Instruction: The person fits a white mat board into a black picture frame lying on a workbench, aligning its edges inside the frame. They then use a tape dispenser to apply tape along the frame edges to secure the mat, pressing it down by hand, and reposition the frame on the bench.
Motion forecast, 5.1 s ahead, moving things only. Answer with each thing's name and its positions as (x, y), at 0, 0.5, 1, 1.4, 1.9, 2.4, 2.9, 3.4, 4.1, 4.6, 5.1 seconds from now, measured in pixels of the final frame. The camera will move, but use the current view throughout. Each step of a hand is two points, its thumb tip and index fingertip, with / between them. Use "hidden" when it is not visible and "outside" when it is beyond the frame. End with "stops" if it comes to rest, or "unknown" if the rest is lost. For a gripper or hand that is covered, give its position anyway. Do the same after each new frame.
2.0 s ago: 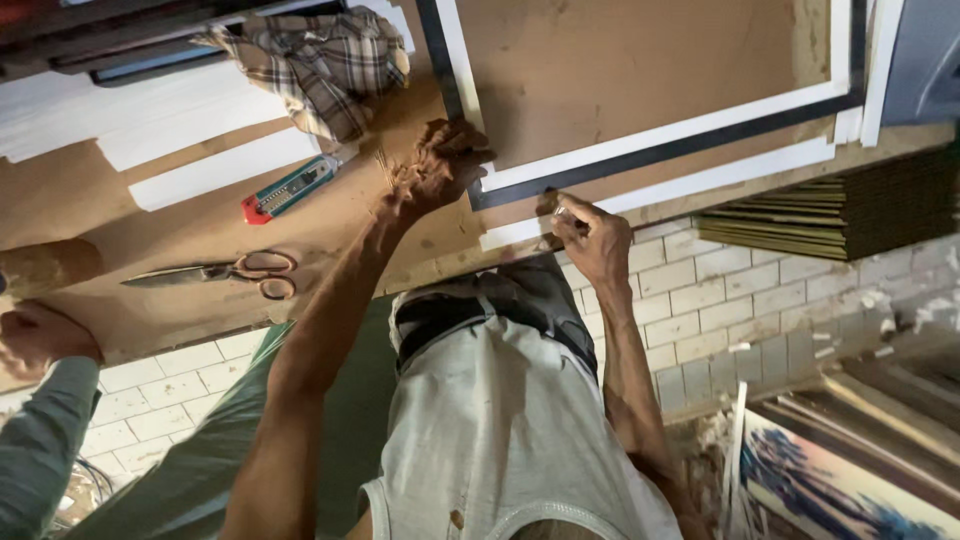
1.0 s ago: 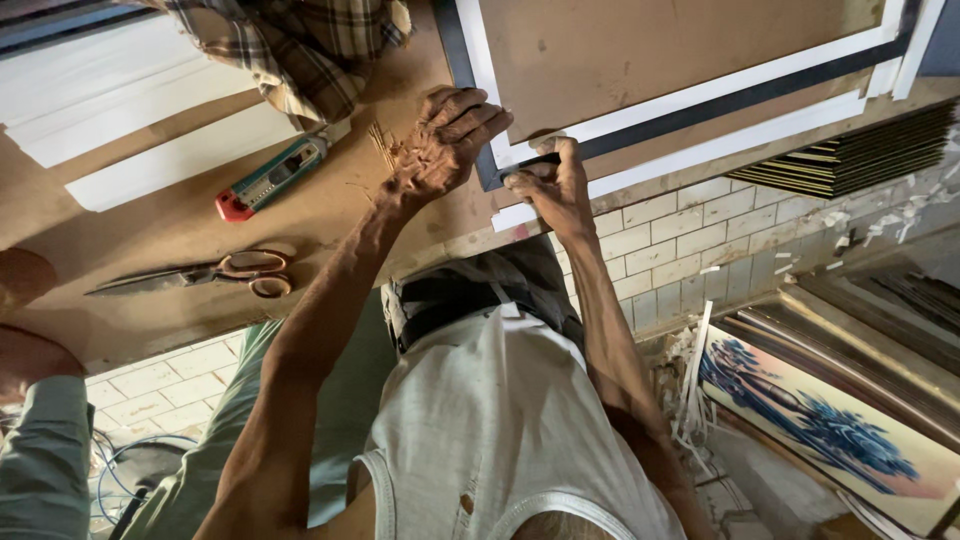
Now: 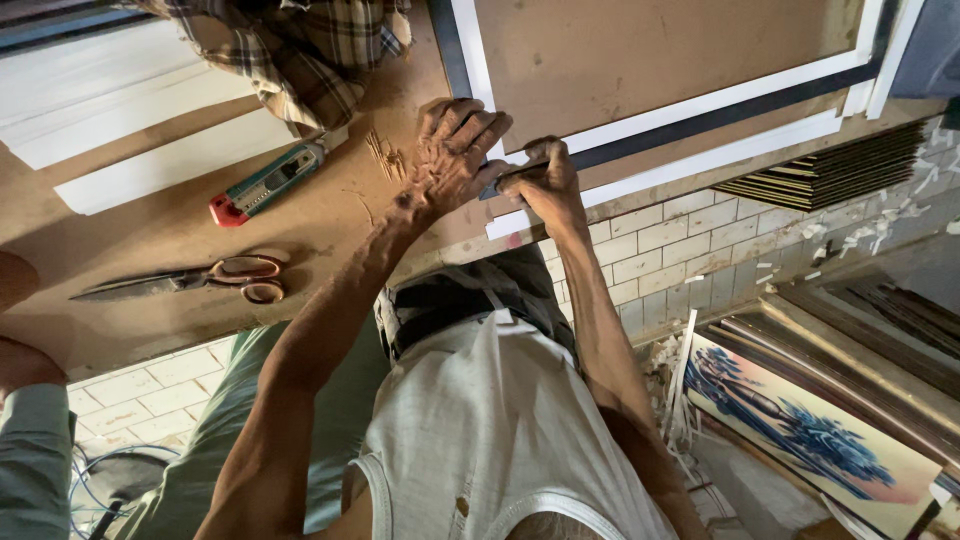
black picture frame with white mat: (657, 33) (657, 33) (657, 33) (657, 33) (657, 33) (657, 33) (657, 33) outside outside outside outside
left hand: (505, 165)/(507, 118) (494, 160)/(499, 103) (478, 144)/(476, 88) (468, 135)/(461, 76) (462, 89)/(447, 54) (457, 94)/(465, 69) (452, 137)/(461, 93) (435, 102)/(394, 55) (391, 56)/(396, 81) outside outside
right hand: (505, 180)/(529, 150) (564, 225)/(572, 206) (611, 197)/(611, 178) (775, 142)/(779, 46) (833, 28)/(658, 94) (681, 213)/(619, 172) (737, 109)/(749, 66) outside outside outside outside

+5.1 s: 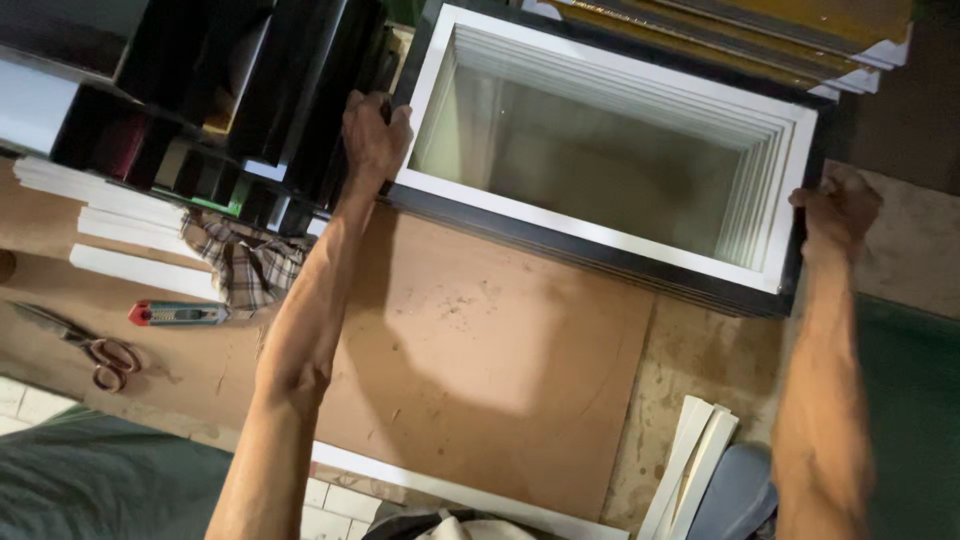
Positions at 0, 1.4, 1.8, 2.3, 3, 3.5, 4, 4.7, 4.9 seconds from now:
black picture frame with white mat: (603, 150) (582, 167) (581, 163) (578, 149) stops
left hand: (407, 101)/(392, 94) (414, 215)/(370, 170) (409, 215)/(376, 180) (409, 207)/(378, 202) (402, 512)/(395, 495) outside outside outside outside
right hand: (802, 178)/(820, 161) (745, 313)/(785, 301) (748, 312)/(783, 306) (725, 304)/(780, 282) (151, 423)/(128, 307) (365, 357)/(310, 292) (146, 418)/(134, 320) (461, 486)/(450, 475) (469, 504)/(459, 490)

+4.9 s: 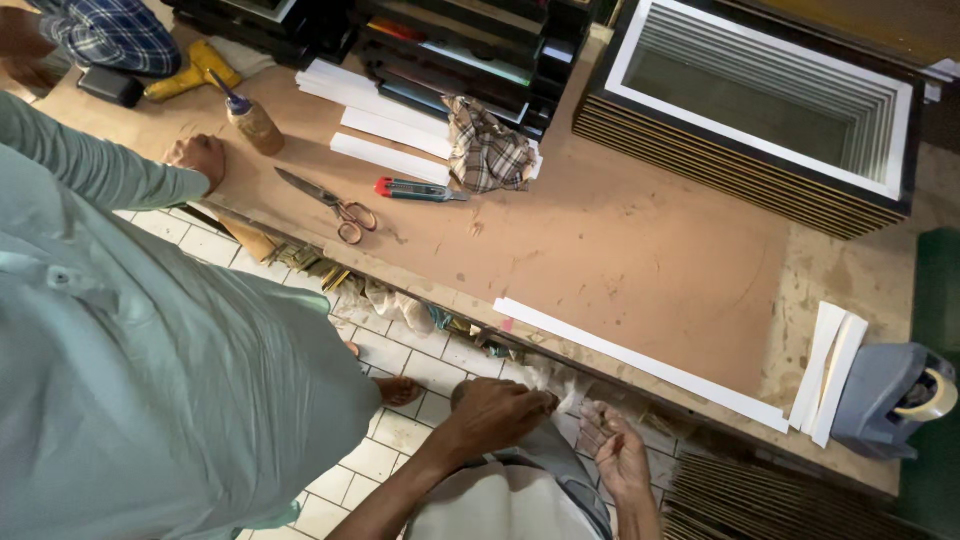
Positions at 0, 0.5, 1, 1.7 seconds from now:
left hand: (545, 414)/(549, 404) (496, 441)/(502, 434) (514, 446)/(519, 437) (597, 358)/(597, 349)
right hand: (613, 417)/(600, 407) (551, 423)/(548, 408) (559, 432)/(560, 424) (680, 403)/(678, 389)

